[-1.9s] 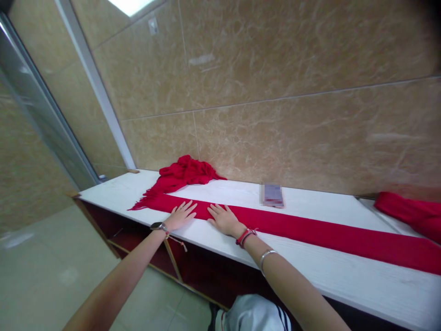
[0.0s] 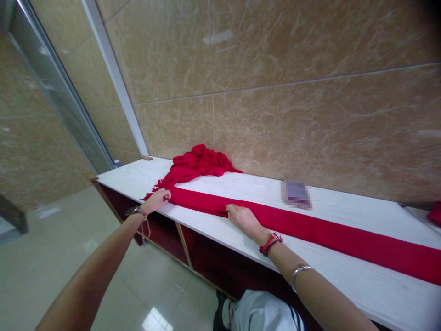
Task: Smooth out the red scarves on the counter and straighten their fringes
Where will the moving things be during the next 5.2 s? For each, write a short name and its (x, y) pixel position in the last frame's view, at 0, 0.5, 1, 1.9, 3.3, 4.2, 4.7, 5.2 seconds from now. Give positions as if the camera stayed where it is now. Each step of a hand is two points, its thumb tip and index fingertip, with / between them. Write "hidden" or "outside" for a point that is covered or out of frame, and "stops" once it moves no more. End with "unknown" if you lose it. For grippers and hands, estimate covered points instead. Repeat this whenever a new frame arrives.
left hand: (166, 200)/(169, 200) (177, 200)/(182, 200) (184, 200)/(186, 193) (176, 196)/(177, 192) (180, 197)/(187, 198) (246, 201)/(250, 193) (281, 217)/(286, 208) (282, 218)/(287, 210)
right hand: (230, 213)/(227, 213) (228, 218)/(221, 212) (226, 221)/(216, 214) (225, 219)/(218, 210) (203, 213)/(199, 206) (323, 230)/(316, 222) outside unknown

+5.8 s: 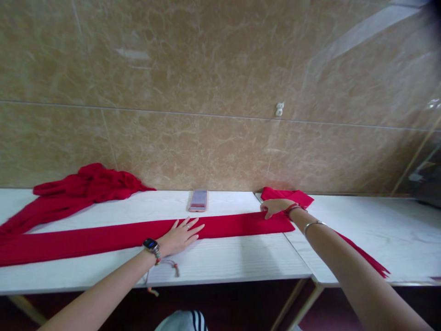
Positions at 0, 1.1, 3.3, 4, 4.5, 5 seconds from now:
red fringed scarf: (162, 232) (176, 228) hidden (216, 235) stops
left hand: (198, 237)/(205, 228) (233, 222)/(233, 215) unknown
right hand: (267, 220)/(262, 215) (269, 188)/(266, 186) (180, 240)/(176, 227) (233, 213)/(223, 211) (223, 225)/(218, 226) (226, 222)/(224, 224)

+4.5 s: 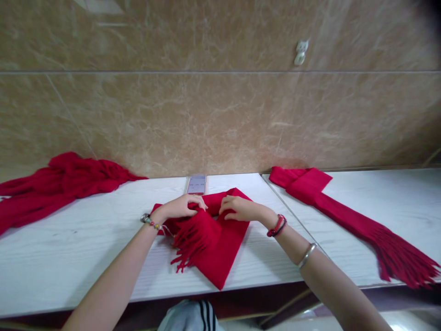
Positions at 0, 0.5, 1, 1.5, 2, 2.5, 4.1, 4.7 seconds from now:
red fringed scarf: (215, 235) (215, 234) (212, 233) (215, 232) (211, 229) (209, 224) (219, 221) (200, 205)
left hand: (199, 214)/(202, 216) (193, 200)/(199, 197) (209, 210)/(212, 209) (211, 201)/(210, 207) (208, 211)/(208, 206) (201, 209)/(203, 204) unknown
right hand: (224, 218)/(219, 219) (228, 214)/(225, 217) (223, 205)/(224, 205) (219, 199)/(218, 199) (229, 199)/(230, 201) (229, 219)/(225, 219) (233, 194)/(235, 191) (216, 196)/(216, 188)

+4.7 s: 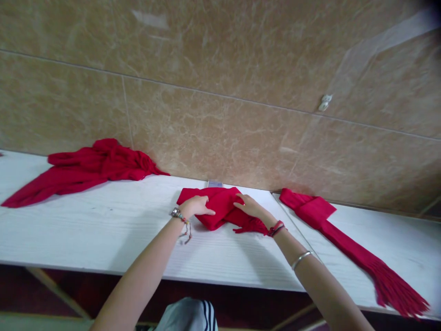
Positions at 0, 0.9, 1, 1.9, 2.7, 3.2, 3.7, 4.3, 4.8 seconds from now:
red fringed scarf: (220, 207) (230, 225) (233, 226) (236, 212) (231, 223) (228, 211) (228, 213) (228, 212) (227, 208)
left hand: (213, 209)/(209, 203) (231, 214)/(235, 204) (237, 226)/(243, 217) (246, 225)/(251, 224) (211, 204)/(212, 193) (194, 197)/(193, 187) (223, 231)/(231, 218) (228, 235)/(236, 222) (226, 227)/(232, 227)
right hand: (235, 202)/(234, 195) (247, 206)/(252, 208) unknown

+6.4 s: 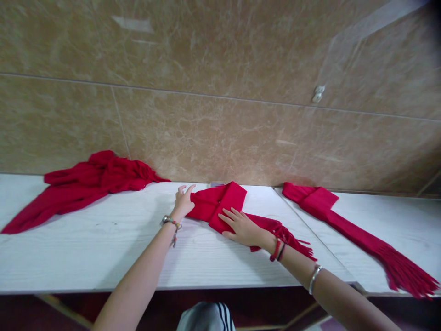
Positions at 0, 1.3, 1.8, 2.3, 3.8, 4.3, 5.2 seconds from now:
red fringed scarf: (227, 208) (227, 220) (229, 225) (232, 230) (246, 230) (237, 227) (236, 231)
right hand: (223, 230)/(219, 214) (226, 207)/(225, 201) (231, 237)/(229, 215) (243, 255)/(236, 230) (262, 210)/(262, 202) (255, 205)/(253, 205) (253, 264)/(240, 240)

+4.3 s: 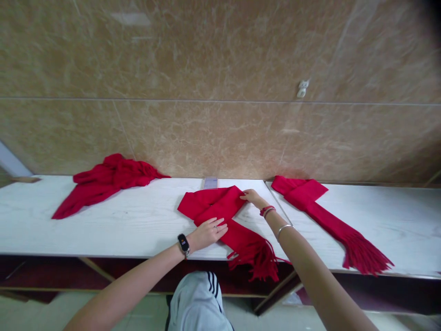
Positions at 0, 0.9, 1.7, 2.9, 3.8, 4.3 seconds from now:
red fringed scarf: (222, 216) (218, 219) (211, 214) (187, 205) (188, 213) (184, 211)
left hand: (221, 233)/(229, 231) (206, 231)/(212, 216) (199, 224)/(202, 212) (206, 223)/(211, 214) (178, 208)/(173, 194) (165, 217)/(145, 199)
right hand: (241, 197)/(240, 198) (227, 244)/(220, 227) (246, 232)/(234, 235) (249, 223)/(247, 228) (230, 200)/(224, 201) (186, 186)/(187, 182)

